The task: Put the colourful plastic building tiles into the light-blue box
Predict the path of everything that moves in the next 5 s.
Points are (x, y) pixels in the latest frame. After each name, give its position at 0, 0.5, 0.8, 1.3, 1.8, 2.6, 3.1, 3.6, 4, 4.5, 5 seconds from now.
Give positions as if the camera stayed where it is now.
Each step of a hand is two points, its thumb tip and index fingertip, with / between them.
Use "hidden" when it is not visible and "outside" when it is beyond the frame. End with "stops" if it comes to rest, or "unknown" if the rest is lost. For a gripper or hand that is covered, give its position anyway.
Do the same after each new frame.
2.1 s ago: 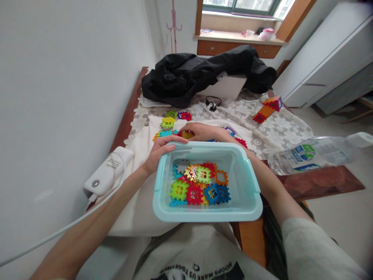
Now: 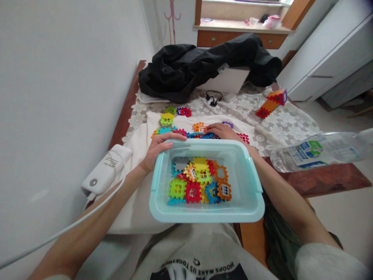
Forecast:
blue, purple and red tiles: (209, 135) (213, 131) (217, 129) (225, 126) (234, 125) (248, 117) (214, 141) (191, 163) stops
blue, red and green tiles: hidden hidden hidden hidden hidden (230, 135) (230, 135) (230, 135) (224, 133) stops
right hand: (209, 142)/(203, 134) (212, 131)/(210, 129) (215, 130)/(215, 123) (228, 121)/(228, 115) (237, 116)/(238, 109) (252, 106)/(252, 98) (221, 141)/(213, 121) (240, 122)/(229, 125) (223, 138)/(220, 131) (222, 136)/(222, 128) (220, 135)/(221, 132)

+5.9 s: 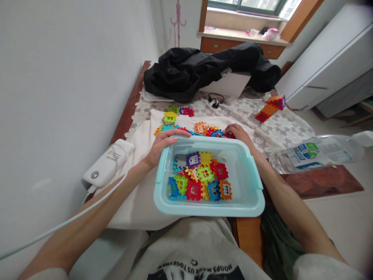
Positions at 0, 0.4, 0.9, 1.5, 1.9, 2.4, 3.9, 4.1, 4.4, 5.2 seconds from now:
blue, red and green tiles: (225, 134) (226, 134) (226, 134) (231, 132) (245, 128) (211, 153) (197, 173) stops
right hand: (224, 137)/(223, 135) (224, 136)/(226, 136) (224, 135)/(229, 134) (230, 131)/(233, 131) (250, 118)/(250, 122) (217, 152)/(210, 138) unknown

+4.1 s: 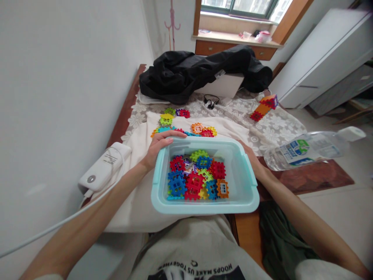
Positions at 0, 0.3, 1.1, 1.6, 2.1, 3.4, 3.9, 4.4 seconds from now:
yellow, red and teal tiles: hidden hidden hidden (237, 138) (219, 135) (186, 177) stops
right hand: (228, 156)/(224, 153) (227, 157)/(223, 153) (229, 160)/(230, 144) (233, 146)/(238, 132) (218, 151)/(216, 117) unknown

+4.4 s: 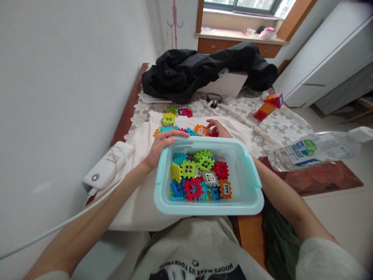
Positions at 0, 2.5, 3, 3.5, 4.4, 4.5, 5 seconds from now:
green, orange and red tiles: (207, 131) hidden (220, 129) (232, 127) (183, 181) stops

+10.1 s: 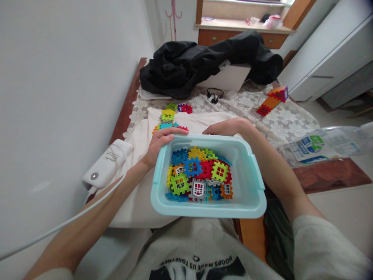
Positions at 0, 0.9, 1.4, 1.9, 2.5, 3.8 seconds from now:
orange, teal and purple tiles: (210, 132) (201, 132) (196, 132) (197, 132) (219, 116) (200, 183)
left hand: (175, 137)/(186, 135) (175, 136)/(186, 135) (175, 136)/(186, 135) (175, 136)/(187, 135) (175, 137)/(185, 135) (173, 146)/(182, 137)

